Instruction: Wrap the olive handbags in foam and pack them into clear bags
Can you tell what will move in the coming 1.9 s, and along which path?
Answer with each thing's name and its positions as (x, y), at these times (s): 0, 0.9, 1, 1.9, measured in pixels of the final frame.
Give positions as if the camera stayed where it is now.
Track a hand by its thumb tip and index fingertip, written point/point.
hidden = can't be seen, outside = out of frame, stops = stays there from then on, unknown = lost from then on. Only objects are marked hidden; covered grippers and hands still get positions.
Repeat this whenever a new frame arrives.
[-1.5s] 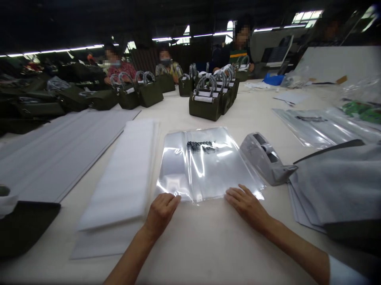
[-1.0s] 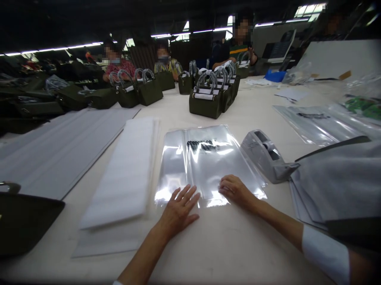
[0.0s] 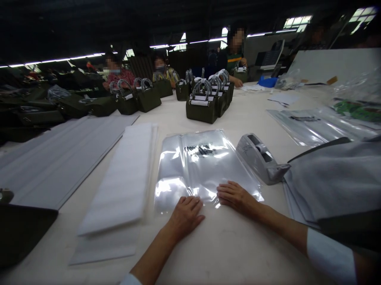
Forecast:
left hand: (204, 217)/(205, 204) (199, 195)/(200, 199) (200, 195)/(199, 199) (203, 194)/(198, 197)
right hand: (222, 202)/(218, 197) (227, 190)/(230, 192) (227, 189)/(230, 191) (232, 192)/(232, 192)

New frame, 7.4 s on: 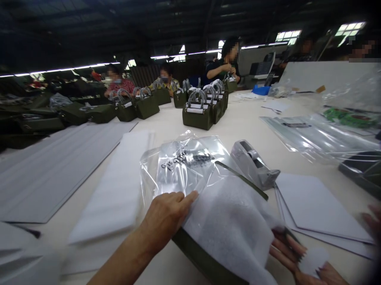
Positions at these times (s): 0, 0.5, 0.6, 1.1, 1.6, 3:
clear plastic bag with black print: (188, 174) (192, 170) (191, 169) (197, 176) (199, 176) (197, 182)
foam-wrapped olive handbag: (226, 226) (223, 205) (222, 202) (218, 189) (209, 185) (197, 182)
left hand: (185, 205)/(196, 195) (166, 207)/(162, 195) (169, 199)/(157, 187) (166, 195)/(163, 185) (163, 190)/(161, 190) (223, 209)/(228, 193)

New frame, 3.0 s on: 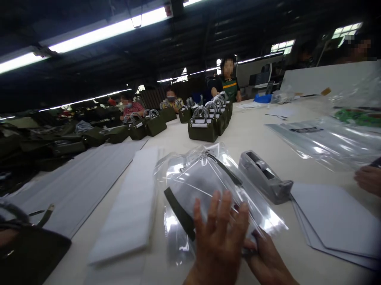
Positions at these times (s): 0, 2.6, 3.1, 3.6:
clear plastic bag with black print: (205, 198) (189, 195) stops
foam-wrapped olive handbag: (205, 198) (193, 190) stops
white cardboard insert with brown back: (336, 218) (332, 200) (283, 227) (212, 266)

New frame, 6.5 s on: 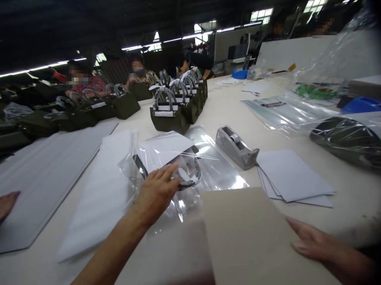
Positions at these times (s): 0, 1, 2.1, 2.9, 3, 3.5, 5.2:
clear plastic bag with black print: (164, 174) (164, 174) (166, 173) (142, 159) (131, 155) (73, 143) hidden
foam-wrapped olive handbag: (168, 165) (168, 164) (162, 158) (136, 159) (125, 156) (61, 152) hidden
white cardboard insert with brown back: (166, 149) (165, 148) (161, 141) (143, 133) hidden hidden hidden
white cardboard insert with brown back: hidden (200, 207) (177, 176) hidden hidden hidden hidden
left hand: (175, 185)/(179, 183) (176, 180)/(177, 178) (164, 171)/(166, 167) (123, 136)/(130, 132) (122, 144)/(131, 131) (58, 51)/(81, 61) unknown

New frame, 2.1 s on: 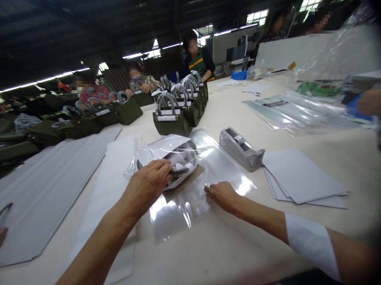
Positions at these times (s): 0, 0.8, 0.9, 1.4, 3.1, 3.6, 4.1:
clear plastic bag with black print: (173, 178) (135, 166) (118, 162) (3, 162) hidden hidden (186, 126)
foam-wrapped olive handbag: (168, 164) (134, 166) (118, 164) outside hidden hidden (187, 128)
white cardboard insert with brown back: (167, 146) (149, 139) hidden hidden hidden hidden hidden
olive handbag with wrapped handles: (171, 123) (171, 123) (171, 123) hidden (173, 126) (168, 121) (175, 196)
left hand: (171, 176)/(173, 172) (131, 144)/(137, 139) (130, 152)/(138, 139) (72, 69)/(92, 76) unknown
right hand: (208, 197)/(206, 192) (178, 161)/(177, 162) (174, 161)/(164, 152) (104, 96)/(112, 95) (169, 94)/(172, 91) (146, 95)/(153, 95) (124, 135)/(136, 145)

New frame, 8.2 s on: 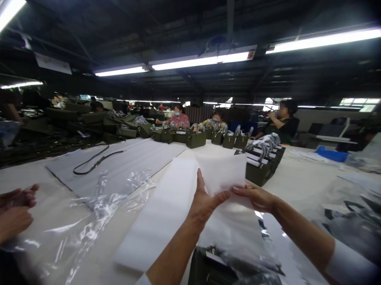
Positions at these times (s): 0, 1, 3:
olive handbag with wrapped handles: (229, 271) outside outside
white foam sheet: (226, 198) (276, 241) outside
right hand: (232, 187)/(222, 187) (291, 255)/(274, 247) (289, 225)/(283, 220)

